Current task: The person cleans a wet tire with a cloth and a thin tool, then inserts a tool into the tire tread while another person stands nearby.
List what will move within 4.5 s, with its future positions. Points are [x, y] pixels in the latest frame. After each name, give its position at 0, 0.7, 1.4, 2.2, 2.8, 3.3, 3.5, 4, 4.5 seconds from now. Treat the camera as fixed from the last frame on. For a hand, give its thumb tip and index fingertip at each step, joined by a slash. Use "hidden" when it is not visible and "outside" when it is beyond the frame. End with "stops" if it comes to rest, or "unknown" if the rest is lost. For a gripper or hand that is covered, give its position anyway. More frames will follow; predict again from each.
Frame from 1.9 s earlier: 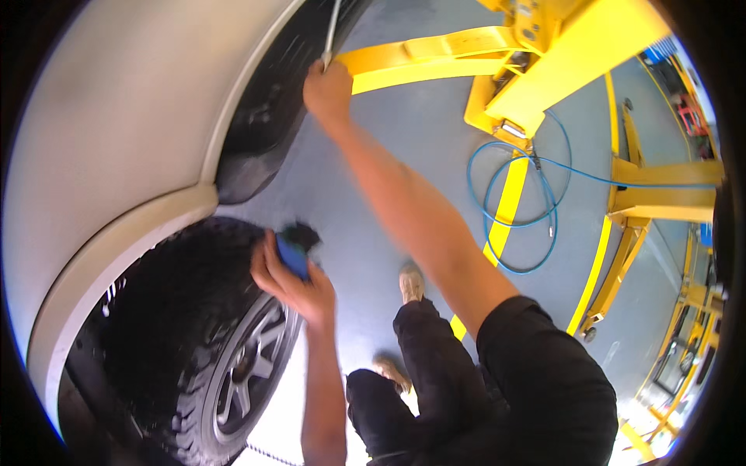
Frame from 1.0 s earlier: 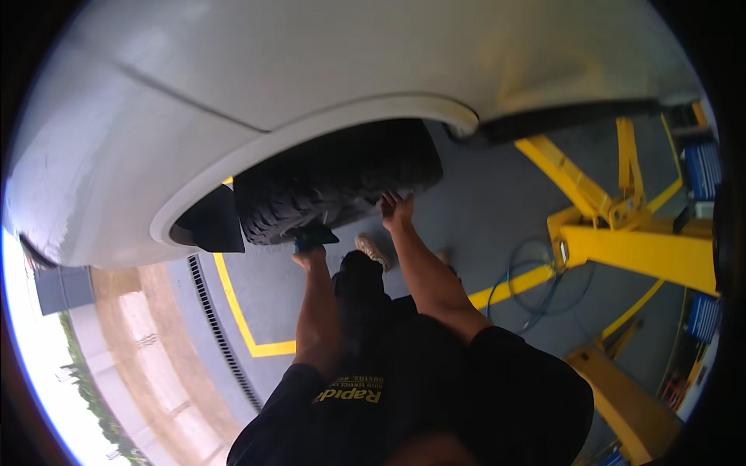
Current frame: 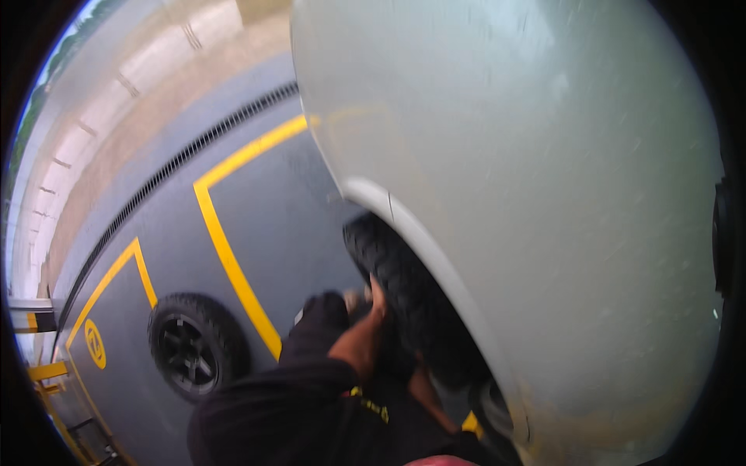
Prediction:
black all-terrain tire on alloy wheel: [408, 303] [403, 315] [337, 341] [265, 320] [228, 325] [205, 328] [189, 320] [180, 312] [208, 323]
blue and green cleaning scrubber: hidden hidden hidden hidden hidden [240, 355] [226, 352] [190, 322] hidden
right hand: [429, 328]/[429, 325] [373, 408]/[385, 395] [346, 415]/[359, 399] [343, 363]/[337, 336] [293, 343]/[314, 325] [209, 313]/[217, 292] [184, 290]/[192, 270] [180, 283]/[183, 268] [161, 321]/[162, 305]

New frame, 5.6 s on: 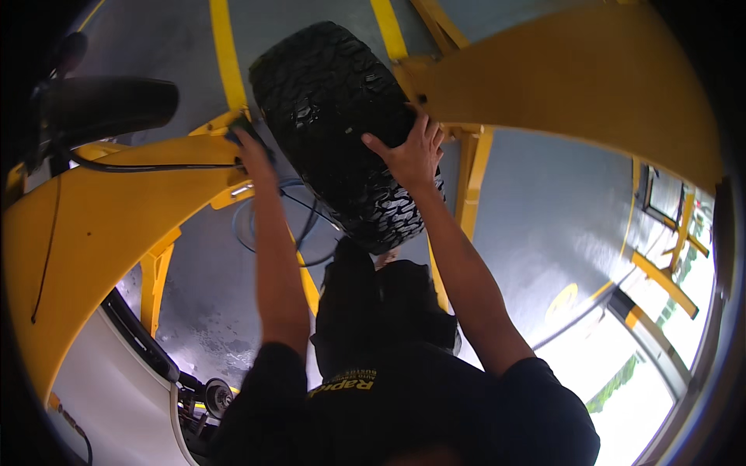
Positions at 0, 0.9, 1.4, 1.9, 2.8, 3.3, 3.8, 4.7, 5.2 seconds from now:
black all-terrain tire on alloy wheel: [344, 134] [281, 46] [263, 30] [255, 27] outside outside outside hidden hidden
blue and green cleaning scrubber: [247, 135] [224, 116] [184, 57] [193, 85] outside outside outside hidden hidden
left hand: [235, 128]/[243, 132] [225, 105]/[224, 125] [174, 63]/[178, 77] [206, 90]/[205, 91] outside outside outside unknown
right hand: [361, 140]/[413, 103] [281, 11]/[319, 8] outside outside outside outside unknown

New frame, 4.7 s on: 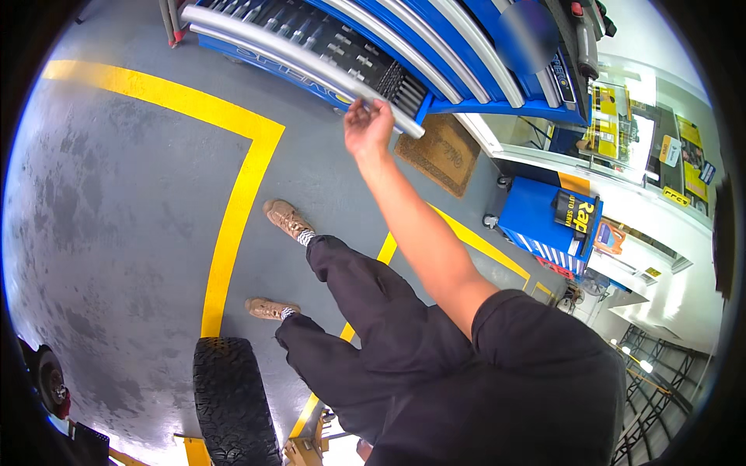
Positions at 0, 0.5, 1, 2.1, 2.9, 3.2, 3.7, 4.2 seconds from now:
black all-terrain tire on alloy wheel: [235, 405] [236, 400] [242, 397] [192, 386] [194, 444] [189, 438] [188, 435] [194, 441]
blue and green cleaning scrubber: hidden hidden hidden [180, 416] outside [183, 464] [182, 461] [188, 465]
black-handled screwdriver: hidden hidden hidden [530, 374] [176, 435] [170, 434] [173, 433] [190, 438]
blue tool drawer with sockets: [305, 61] [298, 85] [305, 53] hidden hidden hidden hidden hidden
blue tool drawer with hand tools: [390, 47] [390, 47] [387, 36] [152, 422] stops
left hand: [231, 445]/[216, 448] [234, 435]/[218, 435] [235, 427]/[217, 424] [180, 421]/[173, 419] [185, 465]/[178, 463] stops
right hand: [378, 96]/[366, 101] [356, 130]/[349, 152] [409, 67]/[413, 61] [506, 366]/[532, 353] [180, 436]/[176, 434] [175, 434]/[169, 432] [175, 433]/[168, 432] [194, 440]/[188, 437]

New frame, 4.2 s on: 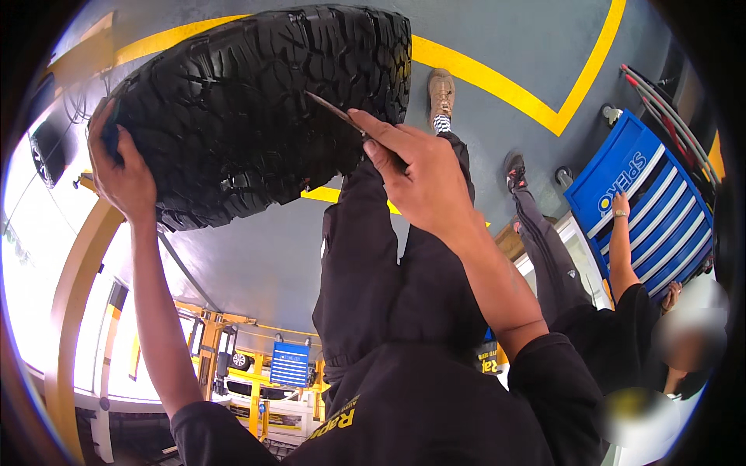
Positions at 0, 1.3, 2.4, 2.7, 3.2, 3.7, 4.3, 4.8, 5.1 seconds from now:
black all-terrain tire on alloy wheel: [251, 116] [255, 146] [252, 152] [235, 136] [251, 122] [271, 101] [242, 84] [168, 129] [147, 148]
blue and green cleaning scrubber: [112, 137] [131, 163] [134, 170] [109, 158] [111, 151] [117, 146] [91, 156] [43, 228] [53, 158]
black-handled screwdriver: [356, 126] [338, 155] [344, 149] [317, 110] [365, 196] [430, 149] [386, 34] [287, 10] outside
left hand: [119, 124]/[113, 100] [137, 153]/[129, 128] [140, 163]/[134, 137] [115, 155]/[110, 127] [117, 145]/[111, 123] [121, 141]/[119, 115] [94, 151]/[87, 123] [32, 258]/[31, 252] [48, 163]/[52, 141]
right hand: [371, 148]/[357, 116] [341, 182]/[342, 162] [356, 158]/[349, 153] [303, 136]/[291, 134] [373, 222]/[367, 177] [442, 159]/[428, 145] [379, 77]/[388, 28] [289, 43]/outside [343, 8]/outside

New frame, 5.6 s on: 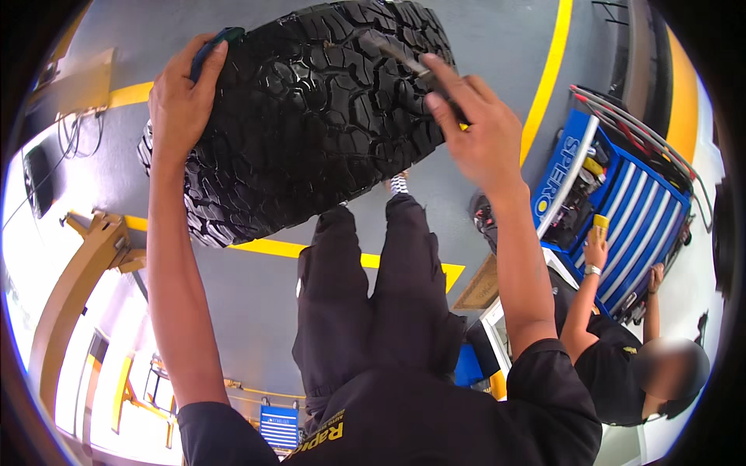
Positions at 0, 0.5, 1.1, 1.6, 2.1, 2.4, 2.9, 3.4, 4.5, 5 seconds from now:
black all-terrain tire on alloy wheel: [303, 122] [299, 118] [300, 120] [307, 121] [301, 123] [299, 122] [277, 133] [256, 143] [266, 146] [262, 145]
blue and green cleaning scrubber: [214, 49] [233, 36] [222, 47] [230, 42] [229, 26] [230, 30] [208, 54] [171, 82] [209, 57] [200, 59]
black-handled screwdriver: [422, 73] [415, 43] [412, 52] [419, 45] [440, 29] [412, 57] [400, 83] [396, 95] [228, 87] [258, 97]
left hand: [222, 44]/[215, 40] [243, 33]/[238, 25] [234, 40]/[226, 32] [240, 38]/[229, 30] [233, 25]/[224, 19] [234, 27]/[224, 22] [159, 22]/[186, 20] [156, 71]/[191, 72] [203, 58]/[217, 57] [190, 55]/[208, 58]
right hand: [440, 92]/[442, 52] [439, 57]/[424, 30] [413, 64]/[413, 42] [440, 54]/[429, 30] [450, 56]/[443, 29] [431, 78]/[431, 55] [393, 113]/[414, 77] [397, 122]/[405, 82] [240, 88]/[233, 67] [288, 100]/[255, 75]

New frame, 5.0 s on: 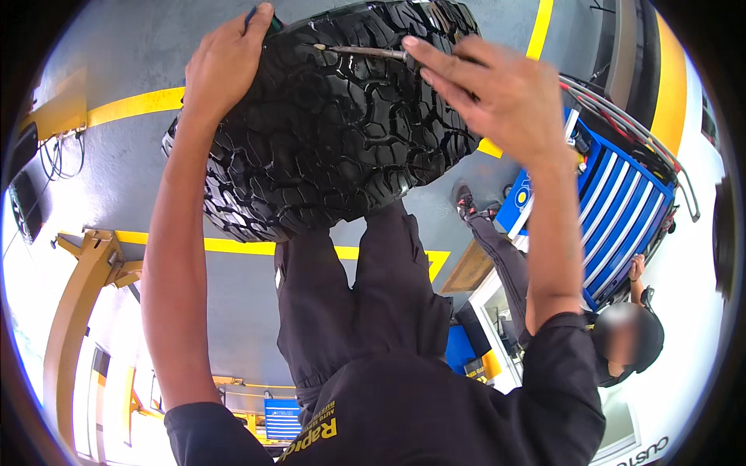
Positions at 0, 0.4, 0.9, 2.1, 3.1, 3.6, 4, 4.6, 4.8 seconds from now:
black all-terrain tire on alloy wheel: [326, 122] [320, 123] [322, 135] [311, 113] [324, 104] [326, 111] [329, 191] [306, 267] [287, 278]
blue and green cleaning scrubber: [262, 20] [247, 22] [184, 67] hidden [204, 43] [215, 85] [225, 171] [257, 274] [248, 283]
black-handled screwdriver: [402, 56] [416, 54] [486, 101] [427, 179] [443, 110] [448, 80] [445, 202] [401, 242] [369, 277]
left hand: [266, 8]/[261, 24] [231, 12]/[222, 31] [131, 30]/[181, 4] [233, 42]/[255, 44] [173, 6]/outside [246, 17]/[237, 4] [254, 133]/[226, 111] [262, 266]/[248, 257] [255, 277]/[241, 268]
right hand: [433, 67]/[414, 35] [403, 57]/[384, 45] [459, 123]/[493, 97] [413, 190]/[413, 177] [458, 23]/[465, 31] [445, 92]/[452, 91] [430, 217]/[441, 205] [391, 240]/[421, 239] [363, 271]/[383, 281]

